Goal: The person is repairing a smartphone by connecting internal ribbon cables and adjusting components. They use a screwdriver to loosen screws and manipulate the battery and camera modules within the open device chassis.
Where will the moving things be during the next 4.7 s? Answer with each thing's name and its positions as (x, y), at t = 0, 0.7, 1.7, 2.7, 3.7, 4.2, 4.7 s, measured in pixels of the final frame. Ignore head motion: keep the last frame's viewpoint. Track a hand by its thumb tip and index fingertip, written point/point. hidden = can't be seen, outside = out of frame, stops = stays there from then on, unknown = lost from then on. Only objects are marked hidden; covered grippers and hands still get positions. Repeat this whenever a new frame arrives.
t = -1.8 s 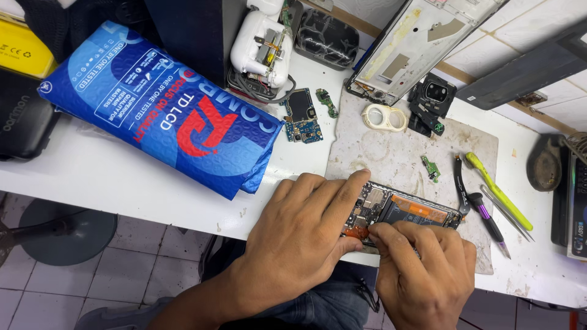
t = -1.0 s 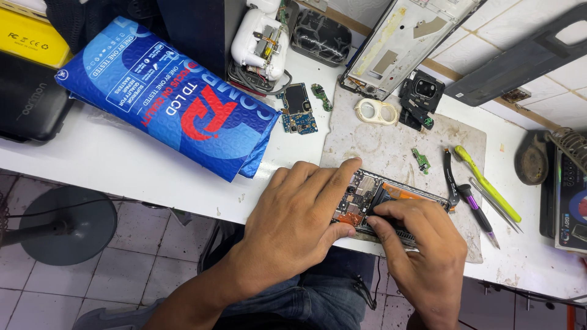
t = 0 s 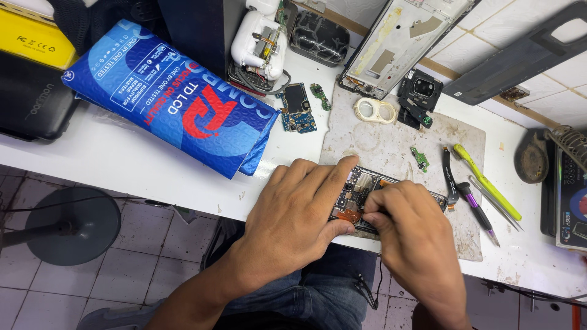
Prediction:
open smartphone chassis: (388, 208) (387, 206) (387, 206) (432, 186) (422, 188) (417, 189) (413, 186)
left hand: (354, 233)/(352, 156) (353, 233)/(350, 155) (354, 232)/(356, 157) (435, 204)/(430, 140) (433, 209)/(421, 149) (426, 209)/(411, 151) (425, 207)/(409, 149)
right hand: (371, 212)/(375, 206) (371, 224)/(376, 215) (407, 206)/(422, 189) (424, 217)/(427, 189) (407, 223)/(408, 194) (405, 222)/(407, 194) (410, 221)/(406, 191)

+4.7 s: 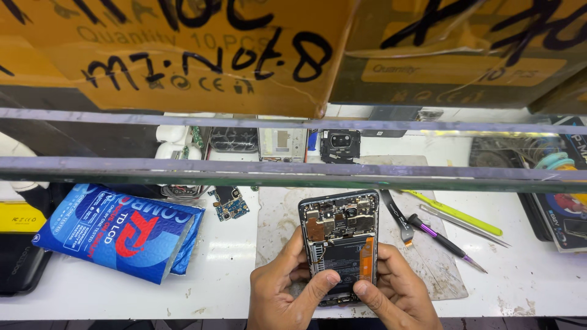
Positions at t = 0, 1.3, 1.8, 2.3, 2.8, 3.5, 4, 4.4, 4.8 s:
left hand: (334, 271)/(311, 219) (332, 268)/(310, 220) (332, 269)/(309, 220) (331, 268)/(308, 219) (332, 268)/(311, 220) (323, 246)/(324, 223) (325, 243)/(323, 222) (326, 245)/(323, 228) (332, 252)/(325, 238)

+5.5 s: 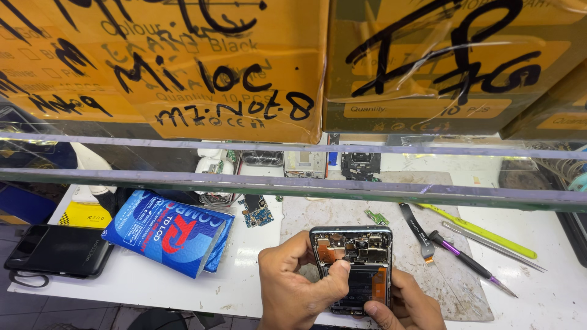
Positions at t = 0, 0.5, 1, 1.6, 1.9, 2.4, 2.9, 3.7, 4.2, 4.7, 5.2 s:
open smartphone chassis: (353, 270) (351, 262) (322, 255) (339, 265) (341, 277) (344, 276) (345, 280) (345, 276) (344, 272) (349, 271) (344, 269)
left hand: (343, 262)/(341, 253) (344, 272)/(347, 240) (318, 277)/(301, 239) (312, 295)/(300, 277) (310, 300)/(293, 296) (326, 309)/(333, 294) (321, 326)/(320, 303) outside/(338, 303) outside/(357, 266) (326, 297)/(311, 242) (316, 298)/(303, 248)
right hand: (371, 299)/(376, 269) (376, 294)/(375, 256) (397, 275)/(396, 251) (374, 318)/(395, 255) (372, 321)/(395, 264) (374, 324)/(387, 265) (373, 323)/(385, 269) (412, 261)/(415, 241) (395, 276)/(398, 252) (391, 280)/(397, 252) (409, 197)/(408, 192)

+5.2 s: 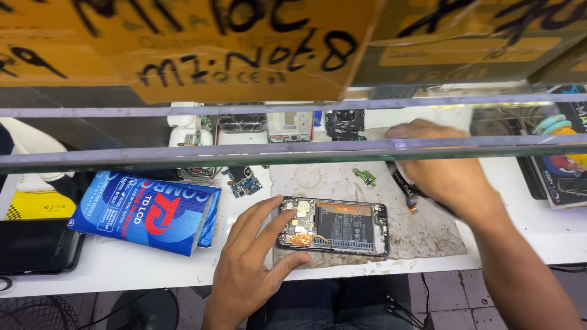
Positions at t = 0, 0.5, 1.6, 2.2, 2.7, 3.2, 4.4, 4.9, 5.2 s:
black ribbon flex cable: (402, 183) (400, 189) (389, 180) (381, 188) (347, 224) (352, 221) (362, 216) (365, 215) (369, 218)
left hand: (309, 261)/(290, 213) (295, 253)/(282, 218) (295, 253)/(282, 218) (293, 256)/(280, 220) (342, 248)/(327, 201) (333, 233)/(333, 217) (368, 233)/(375, 209) (360, 229)/(377, 218) (356, 234)/(383, 222)
right hand: (396, 147)/(394, 142) (386, 168)/(396, 161) (380, 169)/(374, 153) (403, 162)/(403, 149) (387, 218)/(387, 206) (391, 227)/(381, 210) (372, 232)/(371, 219) (400, 229)/(401, 220) (399, 239)/(400, 228)

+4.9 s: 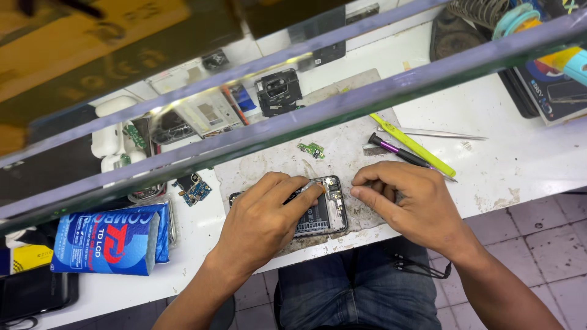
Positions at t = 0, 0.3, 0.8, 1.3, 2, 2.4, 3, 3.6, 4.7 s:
open smartphone chassis: (291, 211) (293, 212) (292, 215) (292, 214) (294, 214) (294, 215) (287, 212) (293, 219) (276, 215)
black ribbon flex cable: (294, 195) (302, 196) (303, 193) (304, 193) (306, 193) (318, 191) (286, 201) hidden hidden
left hand: (304, 207)/(317, 191) (304, 211)/(326, 193) (302, 210)/(329, 194) (298, 212)/(330, 196) (300, 210)/(332, 194) (310, 215)/(328, 193) (274, 225)/(278, 170) (226, 249)/(218, 228) (213, 266)/(205, 243)
right hand: (355, 192)/(356, 182) (350, 206)/(350, 194) (351, 208)/(349, 198) (351, 207)/(349, 197) (352, 207)/(350, 196) (352, 207)/(350, 196) (345, 204)/(343, 193) (265, 220)/(255, 209) (263, 216)/(239, 207)

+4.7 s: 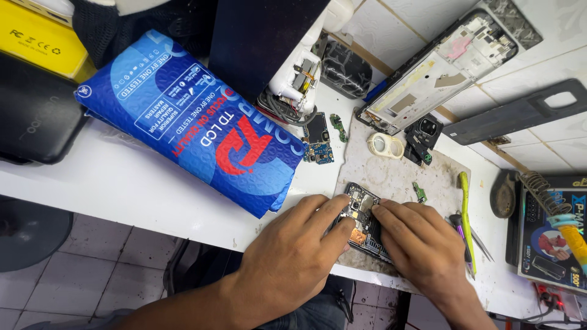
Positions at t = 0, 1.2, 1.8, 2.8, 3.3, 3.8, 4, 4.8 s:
open smartphone chassis: (381, 229) (427, 251) (436, 243) (427, 236) (417, 231) (416, 230) (416, 229) (412, 236)
black ribbon flex cable: hidden (447, 245) hidden (442, 228) (432, 218) (432, 218) (432, 219) (435, 227)
black multi-plug charging cable: hidden hidden (475, 309) (467, 253) (453, 254) (455, 254) (463, 271) (455, 264)
left hand: (330, 245)/(346, 219) (375, 257)/(387, 233) (456, 278)/(482, 236) (457, 254)/(457, 230) (454, 252)/(446, 227) (452, 250)/(444, 226) (449, 250)/(445, 226) (453, 227)/(454, 226)
right hand: (384, 226)/(379, 205) (327, 301)/(353, 282) (461, 314)/(464, 292) (463, 258)/(464, 242) (452, 256)/(450, 244) (456, 257)/(456, 244) (461, 272)/(458, 255) (455, 259)/(467, 247)

